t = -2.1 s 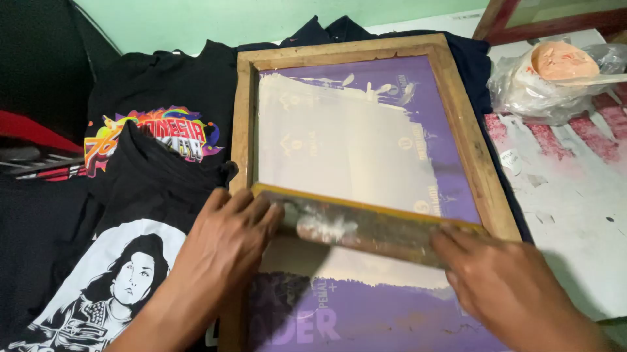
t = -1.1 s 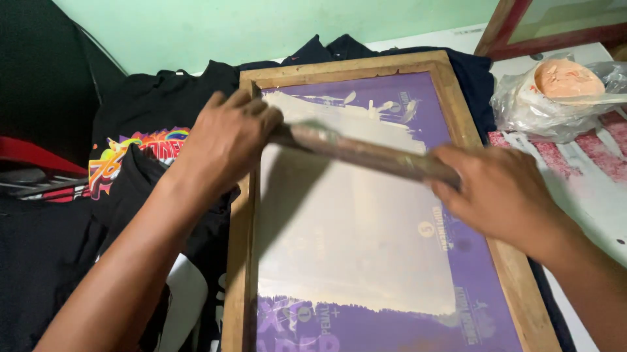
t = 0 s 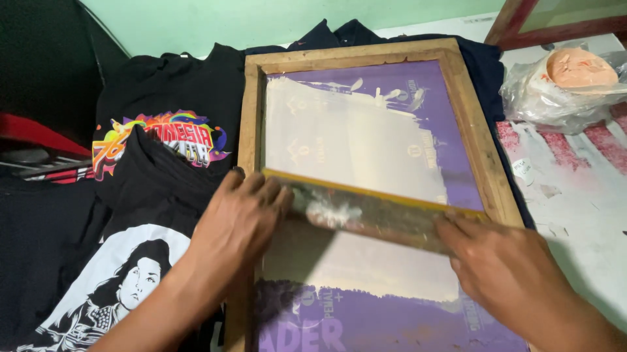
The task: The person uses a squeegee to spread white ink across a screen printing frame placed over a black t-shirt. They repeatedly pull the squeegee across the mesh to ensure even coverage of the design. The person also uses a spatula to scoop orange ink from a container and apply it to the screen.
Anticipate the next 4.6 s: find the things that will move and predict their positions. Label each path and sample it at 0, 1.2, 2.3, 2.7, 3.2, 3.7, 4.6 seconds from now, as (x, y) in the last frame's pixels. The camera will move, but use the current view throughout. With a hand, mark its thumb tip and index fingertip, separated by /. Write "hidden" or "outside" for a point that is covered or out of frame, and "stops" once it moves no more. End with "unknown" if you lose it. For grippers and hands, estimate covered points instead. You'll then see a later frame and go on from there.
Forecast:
wooden squeegee with yellow blade: (368, 212) (369, 116) (371, 219) (377, 277) (406, 246) (409, 168) (415, 188)
left hand: (279, 207)/(280, 206) (293, 96)/(279, 94) (276, 209)/(278, 210) (272, 276)/(277, 276) (258, 198)/(291, 140) (390, 303)/(441, 268) (367, 266)/(423, 237)
right hand: (461, 258)/(439, 226) (447, 150)/(441, 128) (459, 269)/(441, 232) (489, 327)/(457, 283) (495, 267)/(465, 250) (498, 206)/(477, 175) (513, 225)/(490, 199)

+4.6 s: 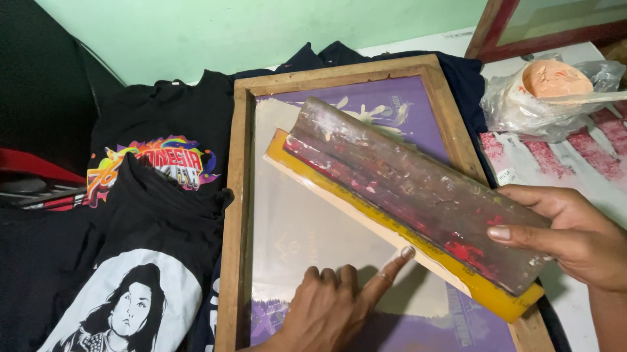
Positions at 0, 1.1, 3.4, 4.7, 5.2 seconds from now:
wooden squeegee with yellow blade: (400, 200) (425, 207) hidden (482, 153) (394, 139)
left hand: (354, 281)/(406, 251) (322, 251)/(336, 198) (415, 151)/(395, 117) (297, 148)/(283, 139) (283, 204)/(286, 161)
right hand: (495, 235)/(473, 210) (514, 241)/(503, 205) unknown

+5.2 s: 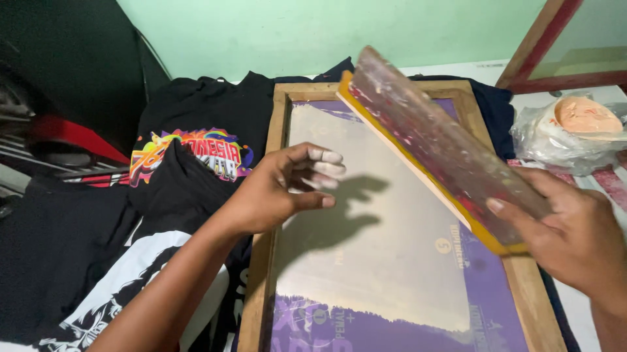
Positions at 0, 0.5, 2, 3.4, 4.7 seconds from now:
wooden squeegee with yellow blade: (436, 156) (387, 133) (375, 117) (397, 309) (371, 159)
left hand: (332, 205)/(338, 165) (290, 102)/(311, 92) (305, 101)/(309, 96) (293, 292)/(300, 285) (303, 139)/(308, 135)
right hand: (496, 205)/(509, 169) (450, 169)/(453, 144) (442, 141)/(442, 130) outside/(487, 321) (432, 190)/(435, 178)

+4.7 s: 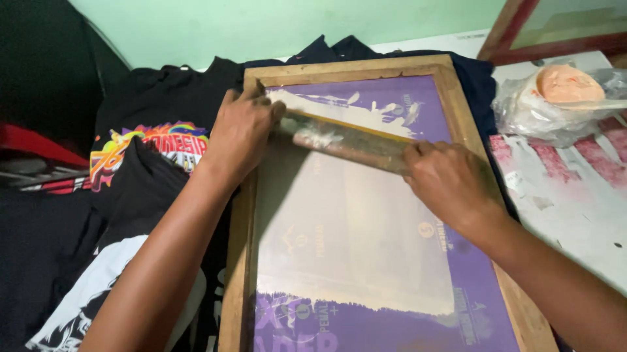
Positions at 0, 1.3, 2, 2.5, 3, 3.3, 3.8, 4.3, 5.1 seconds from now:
wooden squeegee with yellow blade: (345, 143) (372, 202) (350, 136) (358, 214) (371, 311) (371, 235) (350, 106) (354, 167) (378, 308)
left hand: (272, 125)/(277, 121) (269, 175)/(269, 174) (272, 118)/(271, 122) (259, 210)/(270, 203) (260, 302)/(258, 298) (261, 218)/(265, 210) (273, 102)/(267, 89) (269, 149)/(264, 152) (261, 305)/(257, 300)
right hand: (409, 172)/(412, 159) (452, 235)/(444, 200) (419, 167)/(429, 157) (443, 256)/(440, 238) outside/(461, 315) (464, 269)/(461, 244) (412, 125)/(420, 102) (425, 195)/(429, 187) (479, 339)/(462, 302)

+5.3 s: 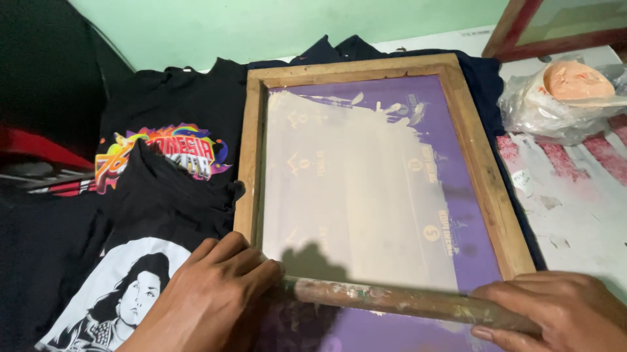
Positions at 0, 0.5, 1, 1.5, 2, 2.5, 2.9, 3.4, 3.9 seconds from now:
wooden squeegee with yellow blade: (386, 299) (373, 326) (377, 311) (385, 296) (376, 310) (375, 305) (371, 300) (452, 286) (452, 286)
left hand: (268, 296)/(264, 290) (272, 312)/(259, 315) (277, 305)/(269, 297) (266, 284)/(277, 264) (274, 306)/(266, 308) (292, 305)/(279, 317) (338, 308)/(338, 309) (505, 208)/(500, 206) (534, 118)/(545, 38)
right hand: (478, 331)/(474, 303) outside/(464, 311) (477, 333)/(459, 300) (486, 310)/(475, 279) (478, 344)/(461, 331) (465, 323)/(458, 332) (542, 286)/(542, 280) (578, 167)/(613, 142) (564, 135)/(612, 90)

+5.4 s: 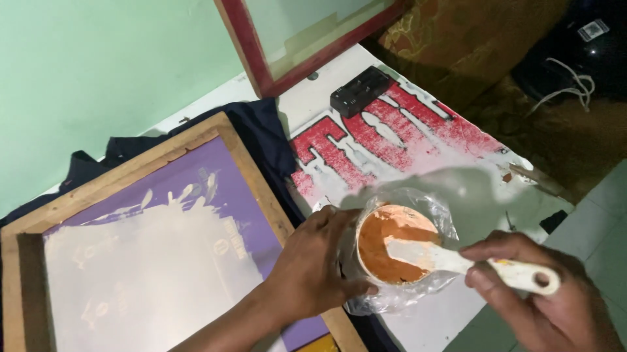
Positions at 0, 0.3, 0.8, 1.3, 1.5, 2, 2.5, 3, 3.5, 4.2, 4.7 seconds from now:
tub of orange ink in clear plastic wrap: (395, 248) (395, 251) (396, 250) (395, 247) (394, 247) (399, 247) (409, 233) stops
white plastic spatula: (470, 265) (486, 252) (491, 244) (492, 260) (474, 267) (500, 244) (396, 236) (241, 225) (219, 242) (218, 254) (237, 257)
left hand: (372, 294)/(359, 210) (373, 297)/(362, 215) (373, 294)/(362, 215) (374, 292)/(360, 214) (373, 291)/(361, 217) (375, 306)/(350, 204) (256, 337)/(238, 277) outside outside outside/(126, 322) (141, 351)/(129, 312)
right hand: (473, 275)/(462, 265) (495, 250)/(481, 243) (518, 242)/(502, 229) (500, 268)/(491, 255) (466, 270)/(474, 261) (586, 279)/(562, 279) unknown

